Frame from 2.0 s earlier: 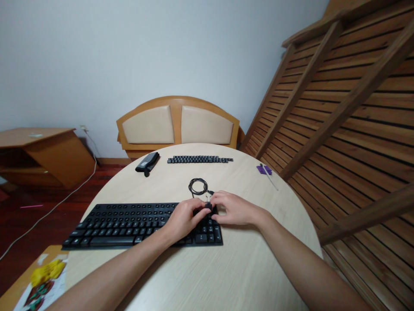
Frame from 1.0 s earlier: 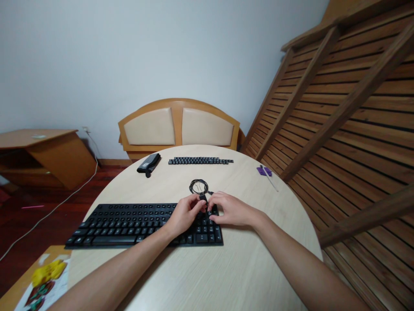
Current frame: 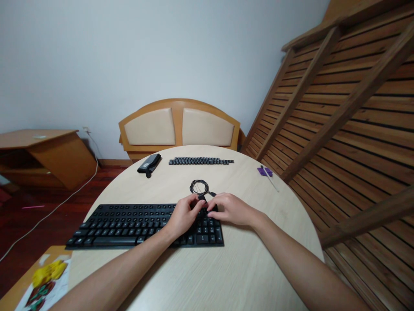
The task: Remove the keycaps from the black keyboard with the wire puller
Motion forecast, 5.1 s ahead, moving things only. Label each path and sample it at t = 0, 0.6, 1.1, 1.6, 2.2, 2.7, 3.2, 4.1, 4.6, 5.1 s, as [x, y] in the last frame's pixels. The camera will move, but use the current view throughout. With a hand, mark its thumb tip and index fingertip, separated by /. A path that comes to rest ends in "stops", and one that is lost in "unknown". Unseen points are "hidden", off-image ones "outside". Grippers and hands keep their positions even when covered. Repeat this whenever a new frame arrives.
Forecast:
wire keycap puller with black handle: [202, 199] [202, 200] [202, 199] [202, 199] [202, 200] [202, 200] [203, 200] [204, 199] [210, 206] [210, 206]
black keycap: [208, 211] [231, 189] [231, 191] [234, 175] [233, 162] stops
left hand: [205, 200]/[204, 208] [206, 201]/[205, 208] [206, 201]/[205, 208] [205, 201]/[205, 209] [205, 201]/[204, 209] [205, 202]/[204, 209] [205, 201]/[204, 209] [207, 201]/[205, 210] [212, 210]/[215, 214] [211, 208]/[212, 215]
right hand: [209, 216]/[208, 213] [230, 193]/[227, 189] [232, 193]/[229, 189] [235, 177]/[234, 175] [234, 165]/[233, 164] [232, 164]/[230, 162] [231, 171]/[234, 156] [221, 231]/[217, 213] [219, 230]/[216, 215] [217, 226]/[215, 217]

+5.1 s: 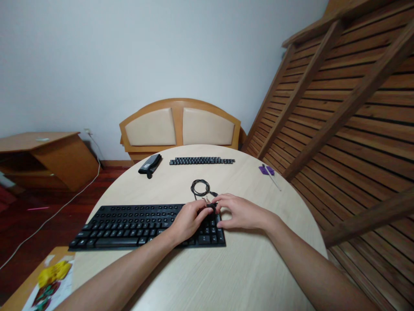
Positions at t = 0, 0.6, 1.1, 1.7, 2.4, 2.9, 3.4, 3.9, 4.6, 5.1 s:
wire keycap puller with black handle: [212, 206] [210, 204] [201, 196] [203, 198] [203, 199] [204, 199] [204, 199] [204, 199] [203, 197] [182, 180]
long black keycap: hidden hidden [216, 213] [230, 202] [231, 197] [239, 178] [237, 165] stops
left hand: [212, 209]/[213, 215] [211, 205]/[212, 213] [204, 197]/[204, 204] [207, 199]/[206, 208] [207, 200]/[206, 209] [207, 200]/[207, 210] [206, 199]/[207, 209] [206, 199]/[208, 209] [206, 198]/[206, 207] [186, 180]/[186, 187]
right hand: [219, 227]/[217, 217] [217, 227]/[218, 219] [217, 222]/[219, 220] [229, 197]/[229, 201] [229, 201]/[228, 195] [238, 182]/[237, 177] [236, 168]/[237, 165] [235, 165]/[236, 162] [229, 172]/[226, 166] [199, 208]/[195, 206]

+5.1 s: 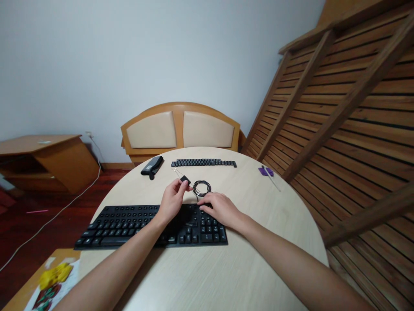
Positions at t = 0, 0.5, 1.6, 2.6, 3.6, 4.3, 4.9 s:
black keyboard: [155, 225] [189, 219] [231, 211] stops
wire keycap puller with black handle: [185, 181] [179, 177] [179, 185] [174, 189] [182, 191] stops
left hand: [189, 180]/[189, 187] [183, 177]/[183, 185] [182, 186]/[182, 193] [171, 192]/[168, 191] [173, 214]/[175, 209] stops
right hand: [201, 207]/[198, 206] [227, 205]/[224, 204] [232, 195]/[235, 185] [173, 197]/[173, 187] [177, 197]/[178, 184] [175, 194]/[176, 197] [173, 192]/[176, 201]

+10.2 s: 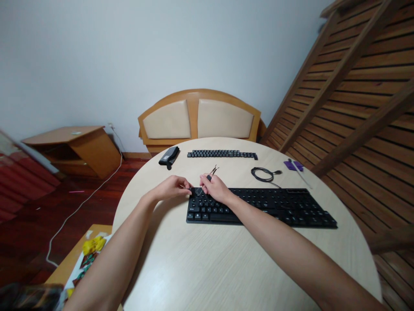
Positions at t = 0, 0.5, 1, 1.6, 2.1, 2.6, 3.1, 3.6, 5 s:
black keycap: [191, 189] [189, 173] [190, 160] stops
left hand: [192, 193]/[188, 193] [188, 175]/[187, 175] [190, 161]/[190, 161] [189, 160]/[189, 157] [188, 159]/[188, 157] [188, 162]/[188, 156] [200, 182]/[201, 184] [197, 192]/[201, 192] [198, 192]/[201, 194]
right hand: [199, 175]/[201, 186] [197, 178]/[198, 188] [197, 179]/[198, 189] [196, 179]/[198, 190] [197, 180]/[198, 190] [195, 179]/[198, 191] [199, 176]/[201, 183] [195, 181]/[196, 188] [202, 185]/[203, 194]

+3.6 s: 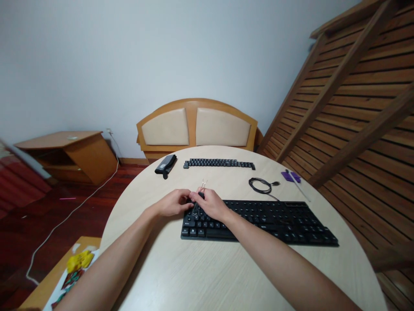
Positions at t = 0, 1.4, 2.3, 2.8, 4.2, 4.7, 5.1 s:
wire keycap puller with black handle: [201, 195] [206, 197] [207, 196] [205, 199] [202, 199] [208, 194] [210, 191]
left hand: [193, 205]/[196, 204] [193, 205]/[197, 206] [194, 221]/[194, 212] [194, 221]/[194, 212] [196, 220]/[196, 212] [200, 210]/[199, 207] [200, 208]/[200, 203]
right hand: [191, 193]/[192, 200] [198, 198]/[198, 207] [198, 197]/[199, 205] [197, 201]/[198, 211] [195, 203]/[195, 211] [199, 193]/[200, 204] [204, 189]/[201, 197]

